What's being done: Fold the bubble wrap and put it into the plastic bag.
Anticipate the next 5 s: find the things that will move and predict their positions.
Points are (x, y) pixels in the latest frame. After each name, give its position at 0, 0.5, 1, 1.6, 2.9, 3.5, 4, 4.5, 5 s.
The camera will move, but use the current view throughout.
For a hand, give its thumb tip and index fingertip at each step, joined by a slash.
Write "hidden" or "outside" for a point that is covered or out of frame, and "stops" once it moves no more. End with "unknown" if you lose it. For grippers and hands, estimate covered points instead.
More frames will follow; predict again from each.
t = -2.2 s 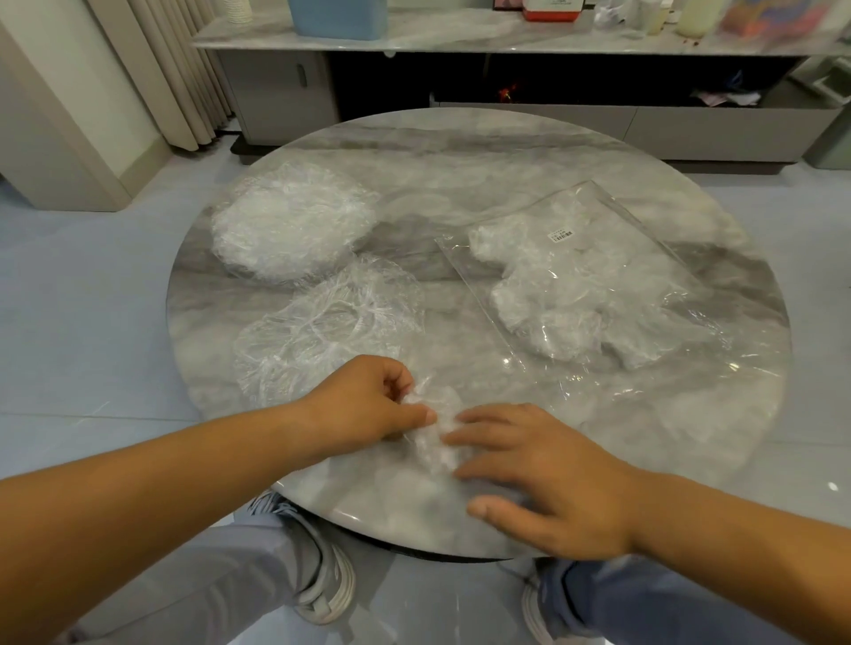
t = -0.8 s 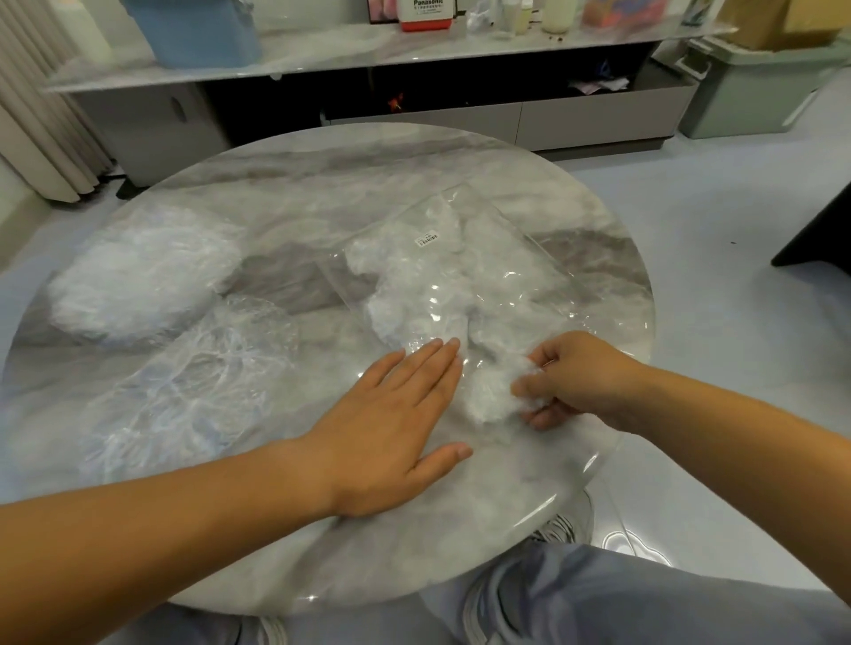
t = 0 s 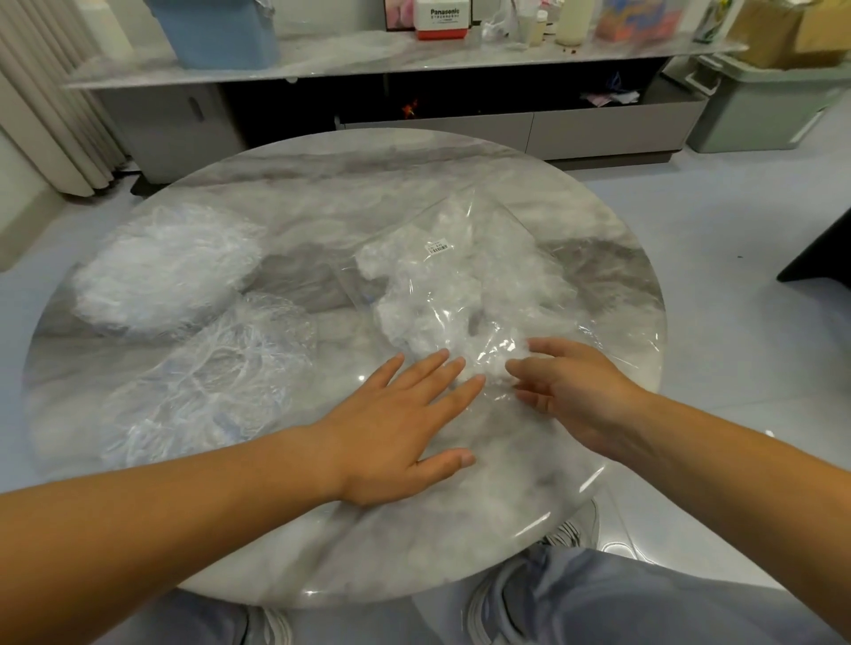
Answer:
clear plastic wrap cap: (499, 354) (495, 345) (496, 351) (462, 355) stops
clear plastic wrap cap: (183, 406) (183, 406) (183, 406) (183, 406) (321, 466) (342, 462) (344, 447) (346, 434) (354, 446)
clear plastic wrap cap: (247, 348) (247, 348) (247, 348) (247, 348) (206, 369) (158, 400) stops
left hand: (471, 452)/(486, 370) (463, 470)/(474, 387) (455, 480)/(468, 398) (382, 438)/(386, 357) (239, 420)/(240, 374) (289, 565)/(304, 539) (319, 522)/(320, 525) (310, 534)/(306, 490) (295, 463)/(277, 467)
right hand: (501, 367)/(513, 351) (509, 328)/(493, 334) (523, 329)/(519, 356) (524, 319)/(523, 348) (344, 493)/(336, 465) (330, 569)/(342, 523) (328, 576)/(338, 522) (347, 469)/(354, 486) (352, 449)/(370, 433)

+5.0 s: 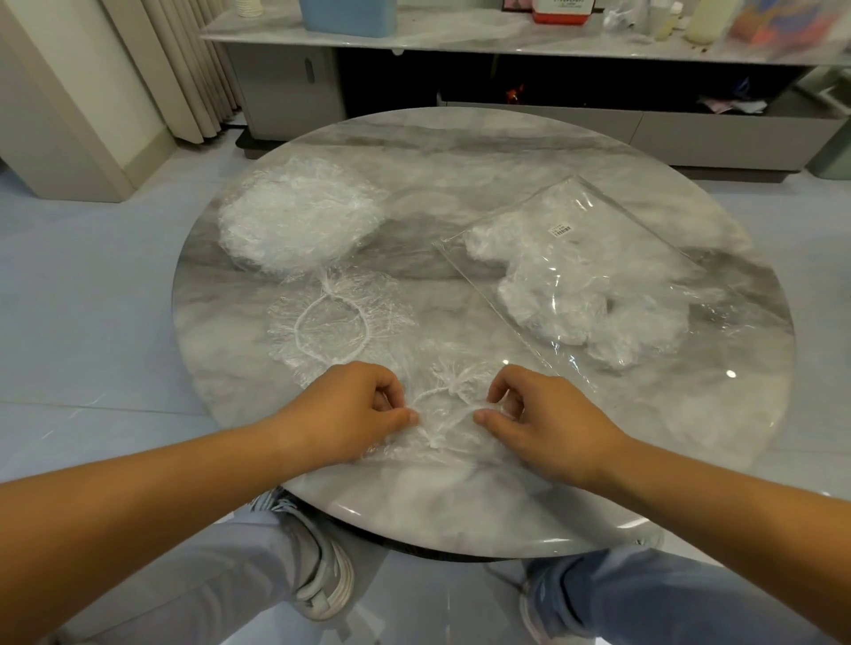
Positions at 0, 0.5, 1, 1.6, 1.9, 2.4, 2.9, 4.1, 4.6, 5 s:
clear plastic wrap cap: (448, 412) (439, 418) (454, 426) (450, 430) (446, 432) (425, 429) (416, 431) (476, 443) (451, 423) (447, 418)
left hand: (417, 415)/(400, 415) (420, 415)/(416, 342) (417, 353)/(431, 375) (424, 435)/(398, 409) (426, 435)/(393, 391) (427, 431)/(374, 383) (415, 408)/(386, 402) (438, 408)/(458, 408) (430, 388)/(456, 392) (430, 374)/(435, 386)
right hand: (473, 411)/(489, 400) (465, 422)/(463, 362) (499, 359)/(479, 380) (484, 403)/(517, 450) (482, 382)/(469, 391) (455, 495)/(439, 438) (457, 503)/(436, 448) (479, 409)/(481, 428) (469, 478)/(442, 416) (463, 502)/(432, 436)

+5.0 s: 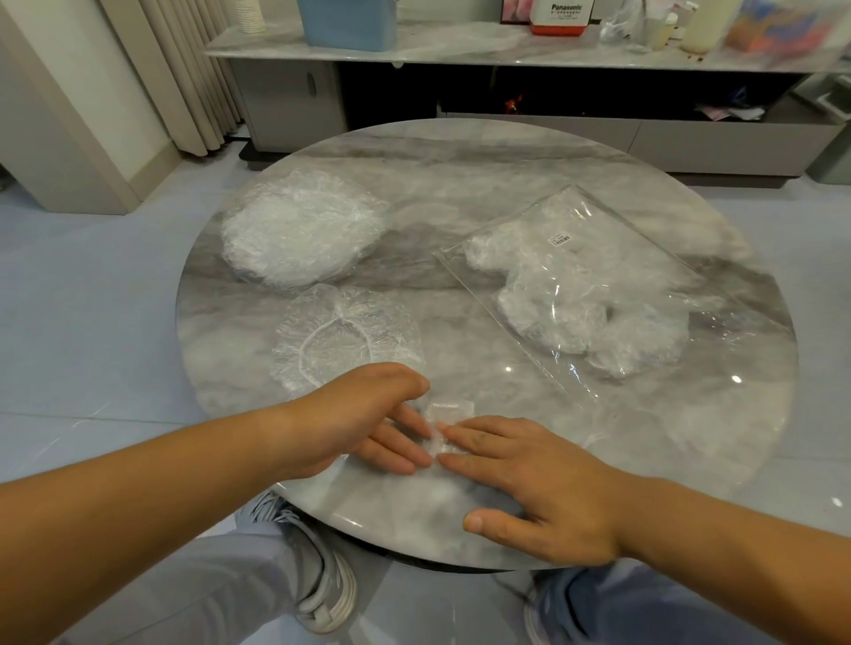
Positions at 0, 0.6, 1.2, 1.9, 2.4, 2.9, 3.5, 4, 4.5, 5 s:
clear plastic wrap cap: (448, 428) (453, 434) (469, 412) (574, 381) (662, 343) (641, 377) (614, 333) (597, 322) hidden hidden
clear plastic bag with label: (582, 289) (582, 289) (582, 289) (582, 289) (590, 281) (613, 287) (595, 278) (587, 285) (596, 285) (594, 290)
left hand: (431, 385)/(435, 396) (453, 438)/(419, 417) (466, 407)/(448, 387) (582, 351)/(570, 358) (672, 405)/(644, 408) (640, 423)/(628, 338) (628, 430)/(617, 351) (626, 465)/(630, 383) (622, 462)/(626, 386) (589, 430)/(592, 355)
right hand: (464, 513)/(433, 447) (474, 436)/(457, 426) (490, 400)/(492, 398) (576, 368)/(572, 378) (675, 344)/(683, 358) (648, 394)/(657, 393) (640, 354)/(625, 336) (685, 290)/(611, 321) (706, 282)/(647, 304) (718, 315)/(707, 341)

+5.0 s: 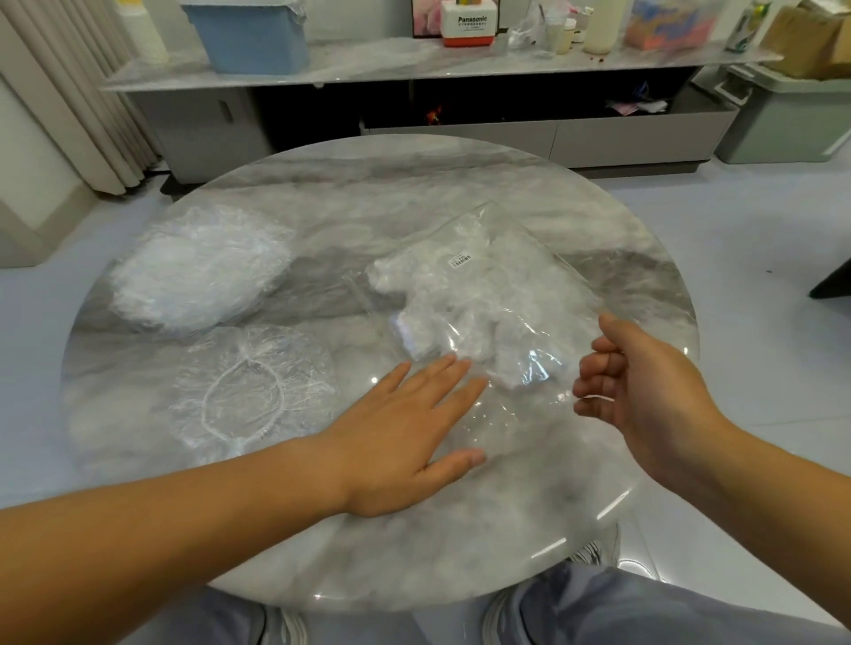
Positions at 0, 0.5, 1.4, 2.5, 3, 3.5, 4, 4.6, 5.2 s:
clear plastic wrap cap: (250, 394) (250, 400) (341, 439) (338, 439) (354, 448) (344, 447) (353, 464) (352, 466) (321, 470)
left hand: (481, 452)/(488, 371) (275, 493)/(275, 483) (308, 519)/(315, 506) (292, 453)/(288, 467) (311, 463)/(291, 459) (311, 429)/(286, 396) (282, 392)/(295, 437) (312, 477)/(289, 438) (305, 471)/(262, 437)
right hand: (597, 317)/(591, 343) (340, 414)/(330, 427) (348, 536)/(354, 498) (349, 466)/(377, 486) (367, 452)/(385, 447) (340, 438)/(349, 415) (358, 386)/(352, 405) (350, 438)/(389, 474) (329, 533)/(326, 500)

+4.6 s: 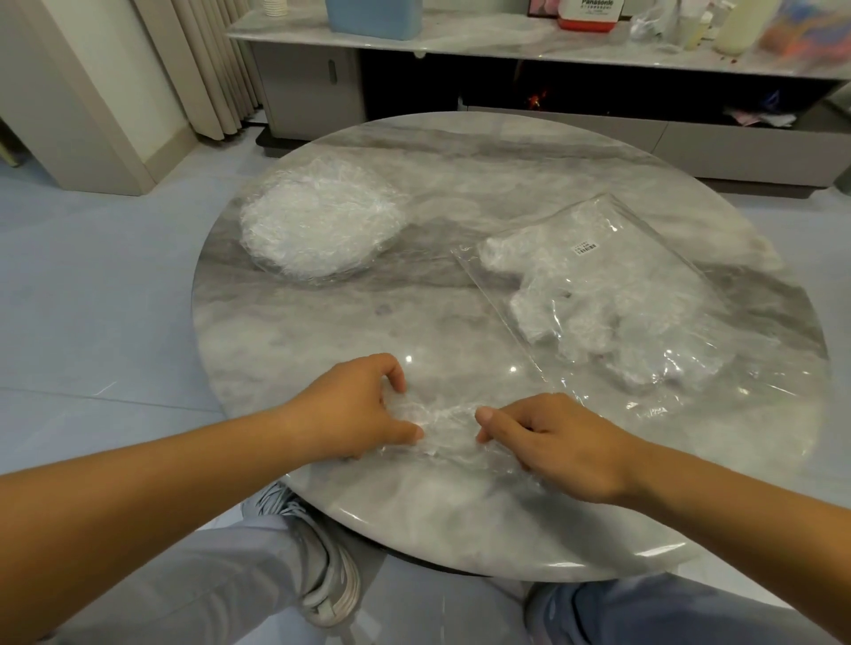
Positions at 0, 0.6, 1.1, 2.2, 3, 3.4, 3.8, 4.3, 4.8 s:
clear plastic wrap cap: (448, 432) (417, 430) (405, 423) (475, 439) (493, 441) (466, 436) (448, 441) (452, 437) (542, 376)
left hand: (425, 434)/(403, 394) (419, 427)/(380, 387) (396, 416)/(390, 405) (454, 372)/(467, 411) (455, 394)/(472, 415) (460, 374)/(461, 394) (455, 417)/(429, 397) (449, 429)/(437, 423) (521, 355)/(511, 348)
right hand: (481, 403)/(499, 447) (454, 489)/(437, 458) (438, 498)/(417, 451) (485, 497)/(466, 470) (491, 403)/(509, 423) (476, 448)/(452, 443) (462, 517)/(445, 456) (464, 532)/(448, 456) (576, 343)/(542, 370)

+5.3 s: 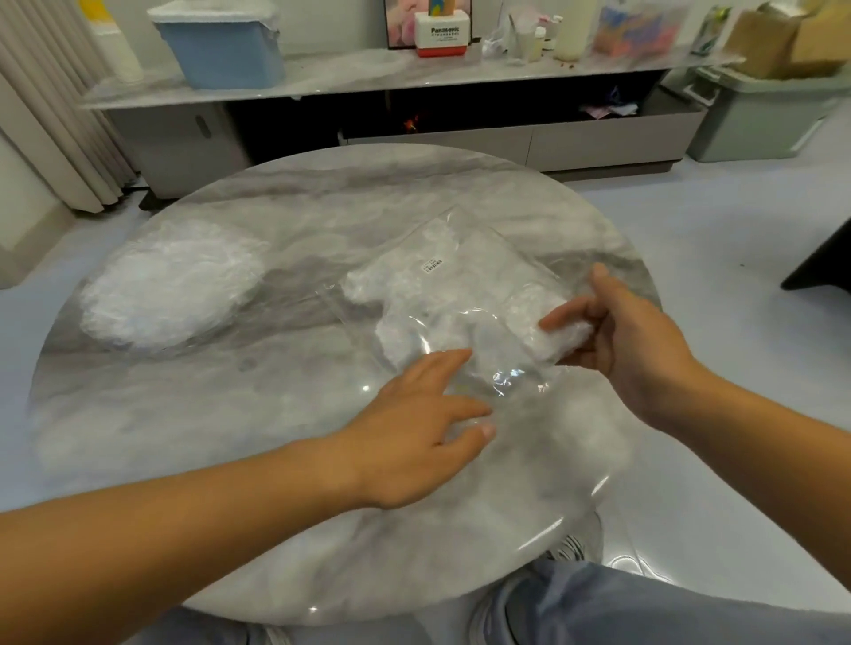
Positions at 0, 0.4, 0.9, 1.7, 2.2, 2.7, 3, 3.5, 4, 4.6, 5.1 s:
clear plastic wrap cap: (548, 326) (522, 391) (480, 397) hidden hidden hidden hidden hidden hidden hidden hidden
clear plastic wrap cap: hidden hidden hidden hidden hidden hidden (152, 276) (232, 372) (293, 431) (310, 428) (315, 428)
clear plastic bag with label: (459, 306) (465, 307) (468, 309) (452, 312) (440, 309) stops
left hand: (493, 425)/(500, 402) (501, 469)/(489, 410) (494, 491)/(476, 383) (469, 494)/(464, 396) (417, 433)/(422, 365) (204, 314)/(202, 295) (224, 310)/(211, 322) (281, 458)/(297, 413) (280, 535)/(289, 496) (301, 496)/(303, 488) (302, 510)/(309, 488)
right hand: (586, 267)/(541, 327) (543, 316)/(522, 393) (492, 328)/(454, 404) (508, 333)/(464, 363) (466, 321)/(462, 406) (276, 400)/(297, 388) (308, 378)/(329, 359) (306, 388)/(314, 375) (340, 493)/(358, 473) (354, 515)/(353, 494) (356, 498)/(362, 502)

